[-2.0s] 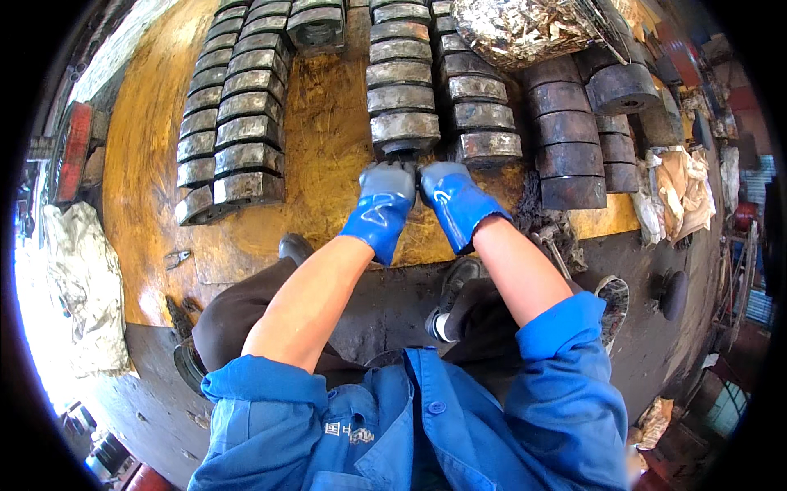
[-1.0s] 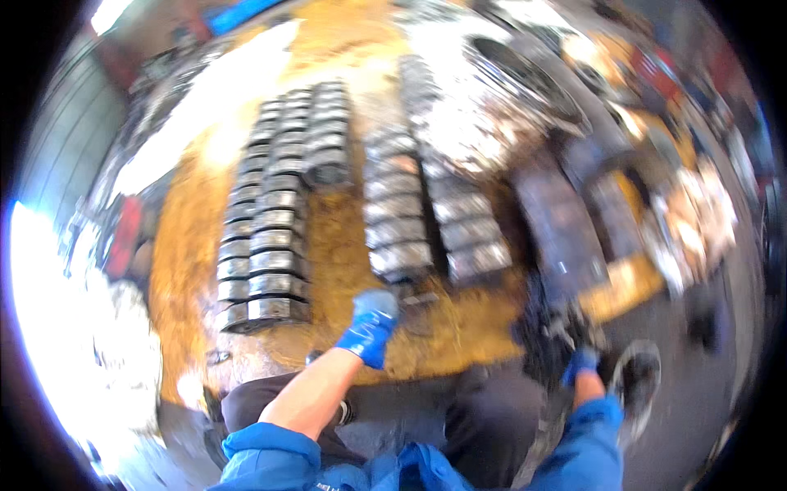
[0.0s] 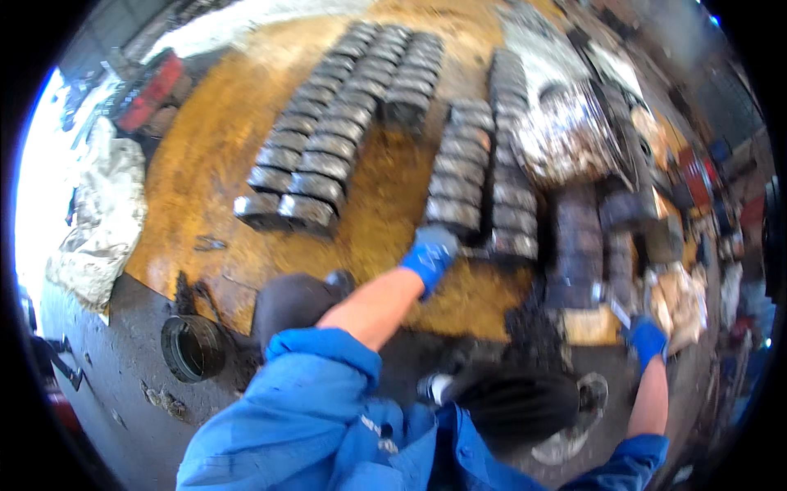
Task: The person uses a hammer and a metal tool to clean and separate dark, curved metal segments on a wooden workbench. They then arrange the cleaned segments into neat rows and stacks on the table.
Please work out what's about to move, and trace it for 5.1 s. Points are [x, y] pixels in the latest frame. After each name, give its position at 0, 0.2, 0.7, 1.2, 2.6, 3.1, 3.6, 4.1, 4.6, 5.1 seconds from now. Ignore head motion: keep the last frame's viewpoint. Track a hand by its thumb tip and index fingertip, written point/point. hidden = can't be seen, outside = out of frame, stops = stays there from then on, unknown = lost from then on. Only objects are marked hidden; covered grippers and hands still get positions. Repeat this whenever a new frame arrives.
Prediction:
metal hammer: [621, 315] [641, 276] [475, 289] [474, 275] [458, 287] [462, 301] [485, 292] [520, 316] [525, 338] [525, 338]
flat metal scraper with T-handle: [470, 253] [475, 251] [471, 253] [459, 245] [452, 254] [442, 267] [445, 265] [456, 286] [487, 279] [607, 295]
left hand: [449, 240]/[449, 239] [454, 244]/[453, 244] [452, 248]/[451, 247] [446, 252]/[444, 252] [441, 258]/[438, 257] [433, 268]/[431, 268] [427, 267]/[427, 264] [443, 292]/[439, 290] [475, 295]/[484, 277] [443, 273]/[437, 259]
right hand: [618, 332]/[629, 329] [609, 317]/[613, 307] [457, 303]/[461, 302] [462, 295]/[468, 291] [452, 292]/[453, 291] [451, 301]/[457, 297] [495, 303]/[500, 301] [525, 318]/[530, 310] [501, 299]/[499, 293] [613, 319]/[608, 311]

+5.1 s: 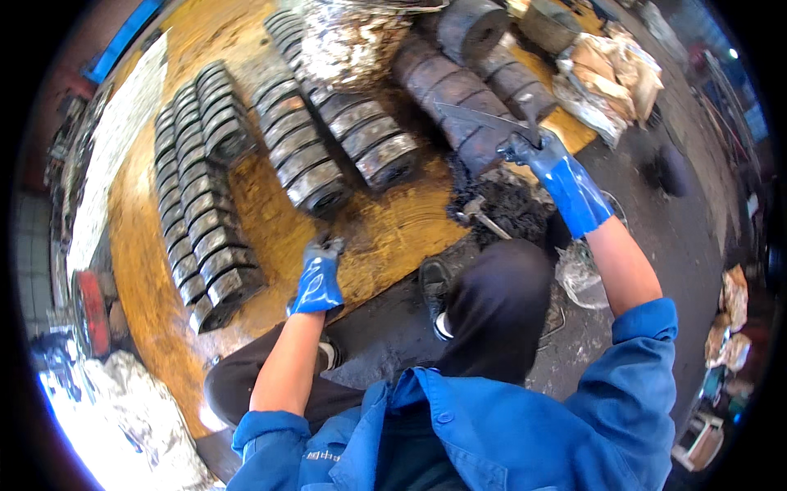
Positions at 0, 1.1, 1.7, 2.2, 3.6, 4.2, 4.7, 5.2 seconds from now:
flat metal scraper with T-handle: [484, 120] [601, 284] [615, 286] [647, 303] [386, 85] [393, 86] [381, 89] [377, 95]
curved metal block with round bore: [320, 190] [320, 190] [320, 190] [320, 190] [322, 197] [316, 246] stops
left hand: [341, 239]/[330, 231] [323, 246]/[321, 240] [321, 255]/[317, 250] [335, 259]/[337, 256] [318, 211]/[328, 204] [285, 249]/[293, 243] [327, 239]/[317, 233] [348, 284]/[341, 290]
right hand: [514, 137]/[504, 133] [600, 313]/[603, 300] [621, 307]/[613, 302] [651, 328]/[643, 326] [432, 91]/[403, 104] [432, 91]/[405, 107] [419, 95]/[395, 113] [422, 98]/[399, 115]

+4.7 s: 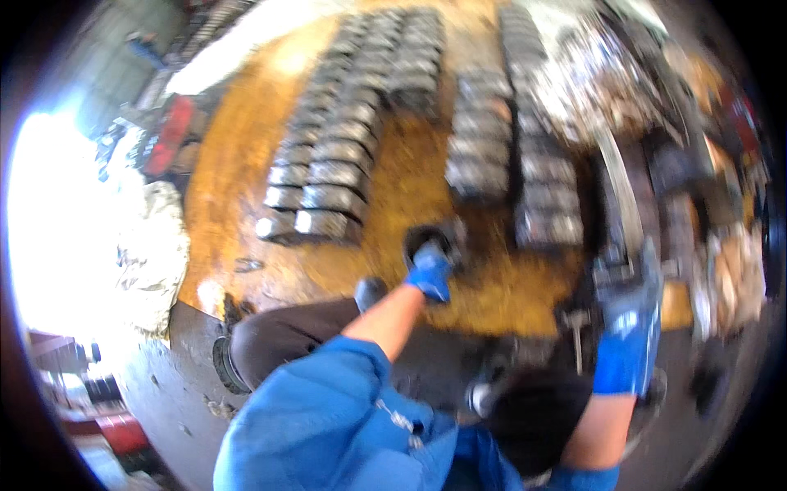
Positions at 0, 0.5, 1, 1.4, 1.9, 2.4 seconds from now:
flat metal scraper with T-handle: [622, 201] [610, 198] [648, 174] [646, 196] [534, 176] [496, 179]
greasy seal ring: hidden hidden [440, 220] [419, 175] [451, 155] [443, 167]
left hand: [448, 254]/[442, 240] [434, 303]/[425, 304] [434, 209]/[435, 215] [410, 171]/[428, 156] [468, 171]/[495, 162] [464, 172]/[483, 168]
right hand: [645, 238]/[616, 232] [640, 236]/[612, 231] [647, 222]/[633, 207] [642, 241]/[626, 213] [552, 262]/[540, 234] [510, 254]/[511, 234]

